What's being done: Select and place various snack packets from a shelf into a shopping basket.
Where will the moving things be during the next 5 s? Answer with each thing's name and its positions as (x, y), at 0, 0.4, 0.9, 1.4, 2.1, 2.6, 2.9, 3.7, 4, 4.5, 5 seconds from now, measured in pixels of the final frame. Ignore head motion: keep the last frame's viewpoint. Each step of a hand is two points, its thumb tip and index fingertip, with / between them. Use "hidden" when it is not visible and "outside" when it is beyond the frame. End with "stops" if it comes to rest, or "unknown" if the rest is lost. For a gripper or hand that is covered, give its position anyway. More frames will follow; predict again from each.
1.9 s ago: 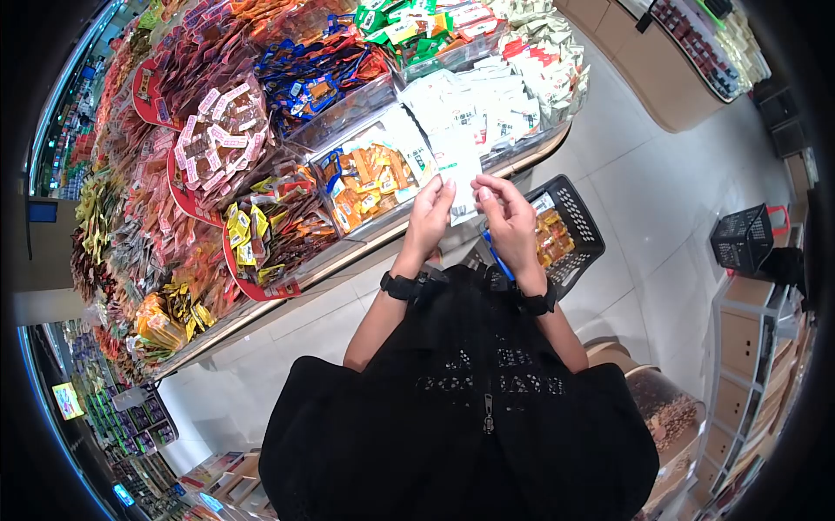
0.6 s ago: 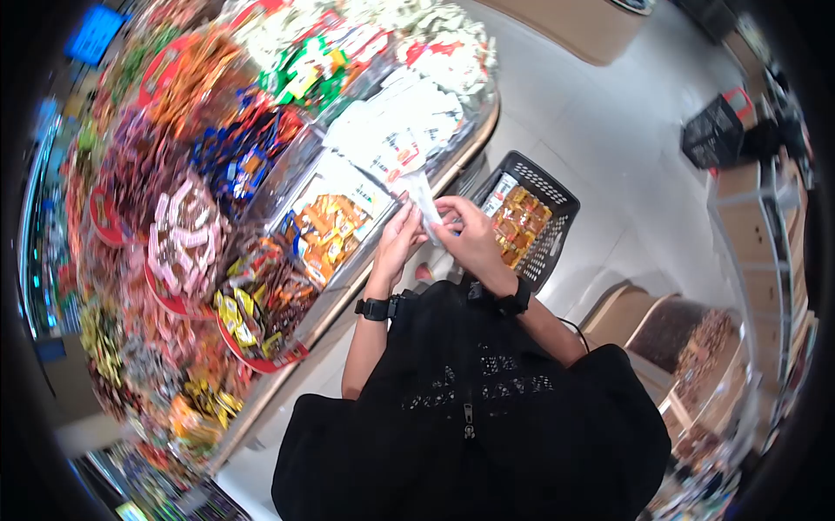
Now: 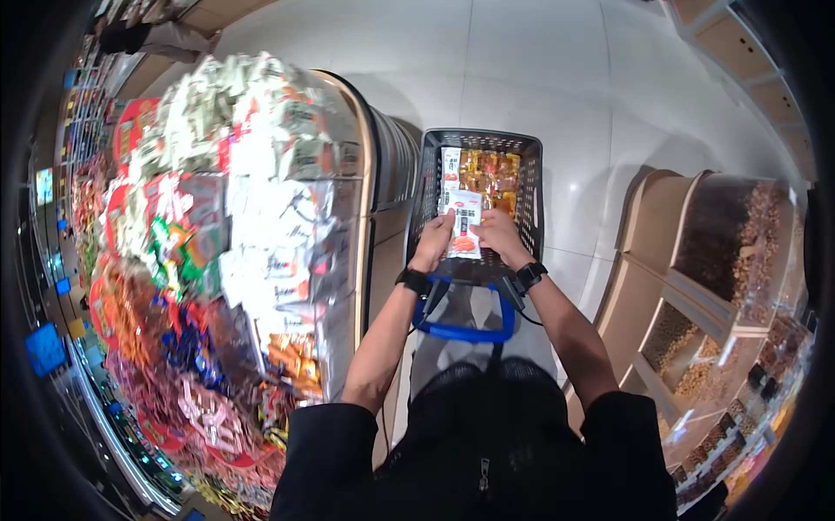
white snack packet with orange picture: (463, 224) (470, 176) (464, 162) (464, 162) hidden hidden hidden hidden hidden hidden hidden
white snack packet with orange picture: hidden hidden hidden (285, 293) (295, 288) (265, 368) (269, 392) (269, 405) stops
left hand: (450, 210)/(460, 218) (465, 179)/(463, 175) (459, 166)/(462, 168) (354, 258)/(365, 250) (283, 398)/(291, 383) (268, 394)/(260, 382) (267, 409)/(262, 394) (265, 423)/(261, 406) stops
right hand: (468, 226)/(472, 217) (473, 177)/(479, 173) (479, 172)/(480, 170) (434, 229)/(432, 224) (285, 294)/(283, 281) (259, 367)/(254, 352) (257, 394)/(253, 378) (265, 410)/(260, 394) stops

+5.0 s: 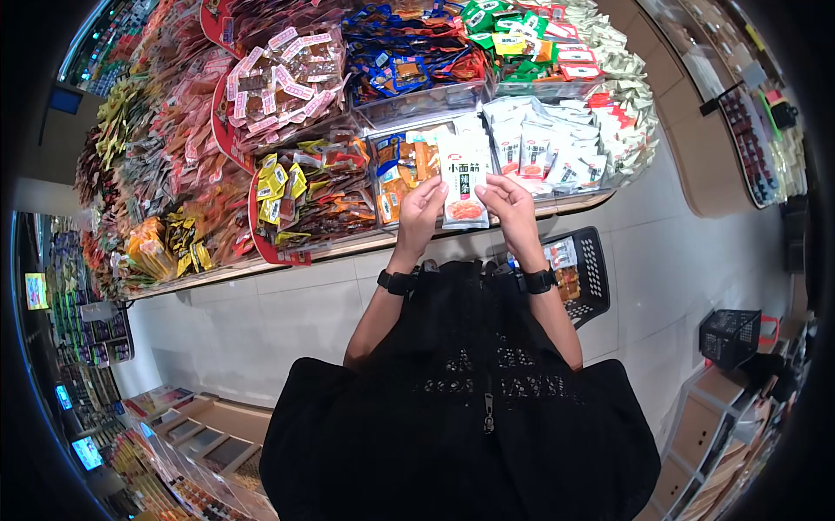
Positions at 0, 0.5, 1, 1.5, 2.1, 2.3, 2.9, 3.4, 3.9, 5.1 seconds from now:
white snack packet with orange picture: (465, 184) (463, 184) (464, 184) (466, 180) (457, 183) (459, 186) (459, 189) (457, 191) (459, 189) (564, 275)
left hand: (444, 183)/(453, 172) (444, 184)/(449, 172) (443, 184)/(449, 173) (452, 189)/(444, 165) (443, 186)/(443, 163) (445, 189)/(448, 166) (443, 190)/(447, 168) (440, 194)/(444, 171) (449, 200)/(439, 173) (558, 272)/(555, 267)
right hand: (481, 187)/(479, 173) (481, 186)/(480, 173) (480, 189)/(480, 175) (481, 186)/(482, 173) (478, 181)/(483, 165) (479, 186)/(481, 171) (479, 188)/(481, 175) (475, 191)/(478, 177) (472, 195)/(478, 185) (562, 278)/(561, 279)

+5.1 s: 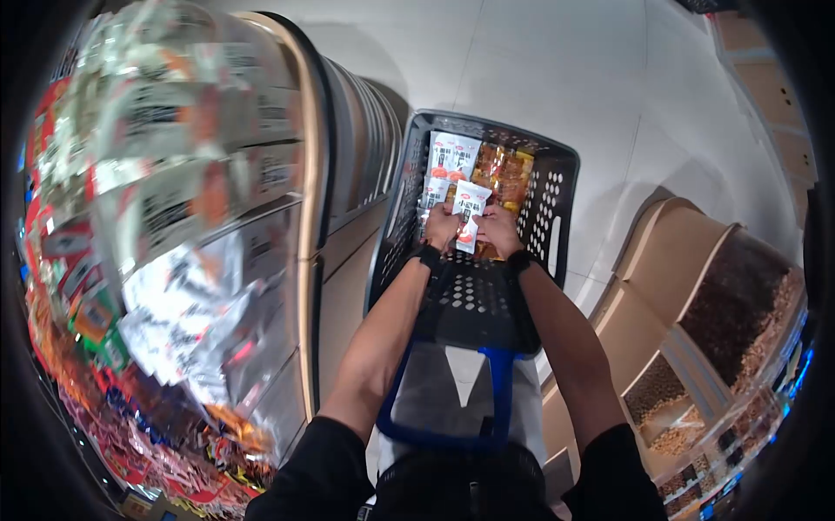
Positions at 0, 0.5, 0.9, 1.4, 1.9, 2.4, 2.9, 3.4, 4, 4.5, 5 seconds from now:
white snack packet with orange picture: (468, 215) (455, 197) (436, 212) hidden hidden hidden hidden hidden hidden hidden hidden
white snack packet with orange picture: hidden hidden hidden (161, 388) (178, 362) (187, 506) (200, 515) stops
left hand: (460, 214)/(453, 208) (451, 202)/(439, 194) (419, 252)/(429, 242) (251, 462)/(258, 448) (221, 488)/(219, 475) (198, 511)/(190, 491) (203, 519)/(194, 499) stops
right hand: (474, 214)/(477, 210) (461, 200)/(469, 197) (479, 248)/(478, 246) (199, 421)/(196, 407) (183, 360)/(178, 344) (182, 503)/(186, 500) (192, 516)/(194, 510) outside/(193, 512) stops

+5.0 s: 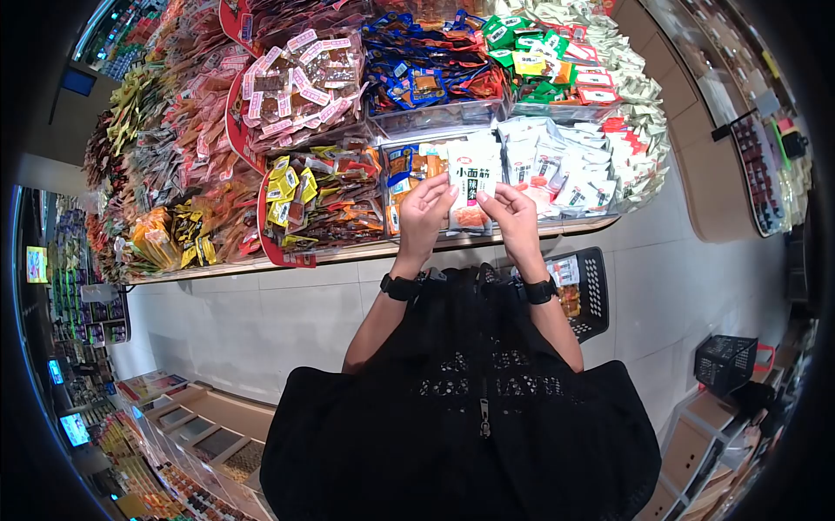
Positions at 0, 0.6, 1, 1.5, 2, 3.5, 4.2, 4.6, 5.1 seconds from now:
white snack packet with orange picture: (472, 189) (471, 188) (473, 187) (466, 183) (455, 181) (496, 204) (596, 287) (537, 291) (552, 283)
left hand: (452, 188)/(448, 172) (452, 188)/(449, 173) (454, 187)/(450, 172) (448, 182)/(445, 170) (441, 184)/(453, 172) (485, 224)/(486, 205) (595, 284)/(589, 284) (540, 293)/(534, 294) (556, 285)/(548, 288)
right hand: (482, 194)/(478, 181) (483, 194)/(479, 183) (484, 193)/(479, 182) (476, 198)/(474, 186) (470, 197)/(477, 173) (494, 232)/(504, 221) (592, 292)/(588, 291) (528, 296)/(526, 300) (539, 299)/(536, 301)

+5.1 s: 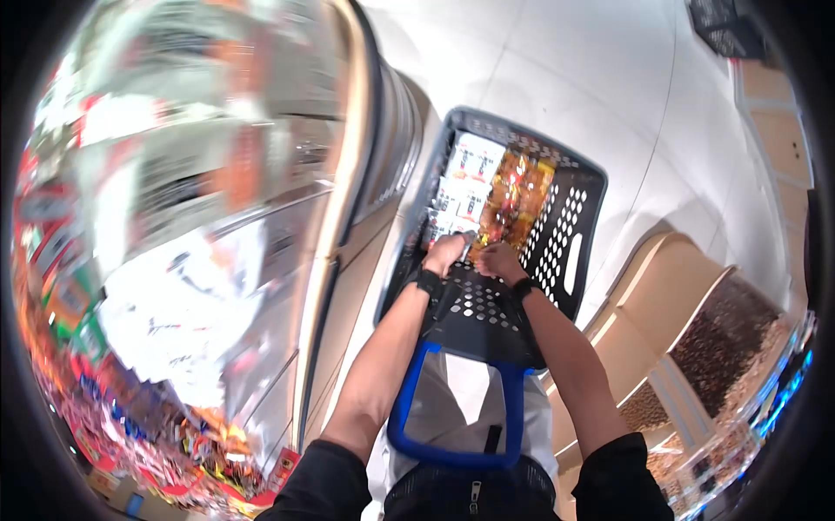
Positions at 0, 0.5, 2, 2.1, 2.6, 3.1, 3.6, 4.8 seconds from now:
left hand: (466, 233)/(466, 238) (255, 472)/(273, 455) outside/(158, 500) outside/(157, 501) outside/(158, 504) stops
right hand: (478, 251)/(478, 256) (221, 429)/(217, 414) outside/(152, 509) (153, 520)/(151, 508) (154, 517)/(153, 504) (155, 519)/(156, 506) (155, 516)/(155, 503) outside/(156, 506)

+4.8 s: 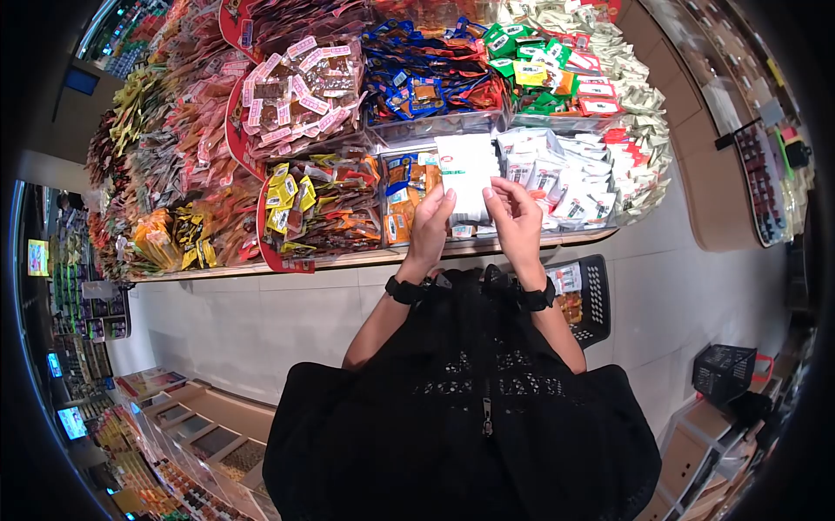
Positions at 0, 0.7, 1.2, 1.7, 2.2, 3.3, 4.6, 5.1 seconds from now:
white snack packet with orange picture: (466, 180) (465, 183) (495, 190) (581, 274) (585, 311) hidden hidden hidden
white snack packet with orange picture: hidden hidden hidden hidden hidden hidden (523, 192) (498, 216)
right hand: (488, 191)/(491, 178) (489, 193)/(490, 181) (503, 204)/(510, 195) (591, 291)/(595, 287) (583, 316)/(583, 316) (592, 304)/(592, 300) (522, 187)/(538, 178) (504, 205)/(503, 199)

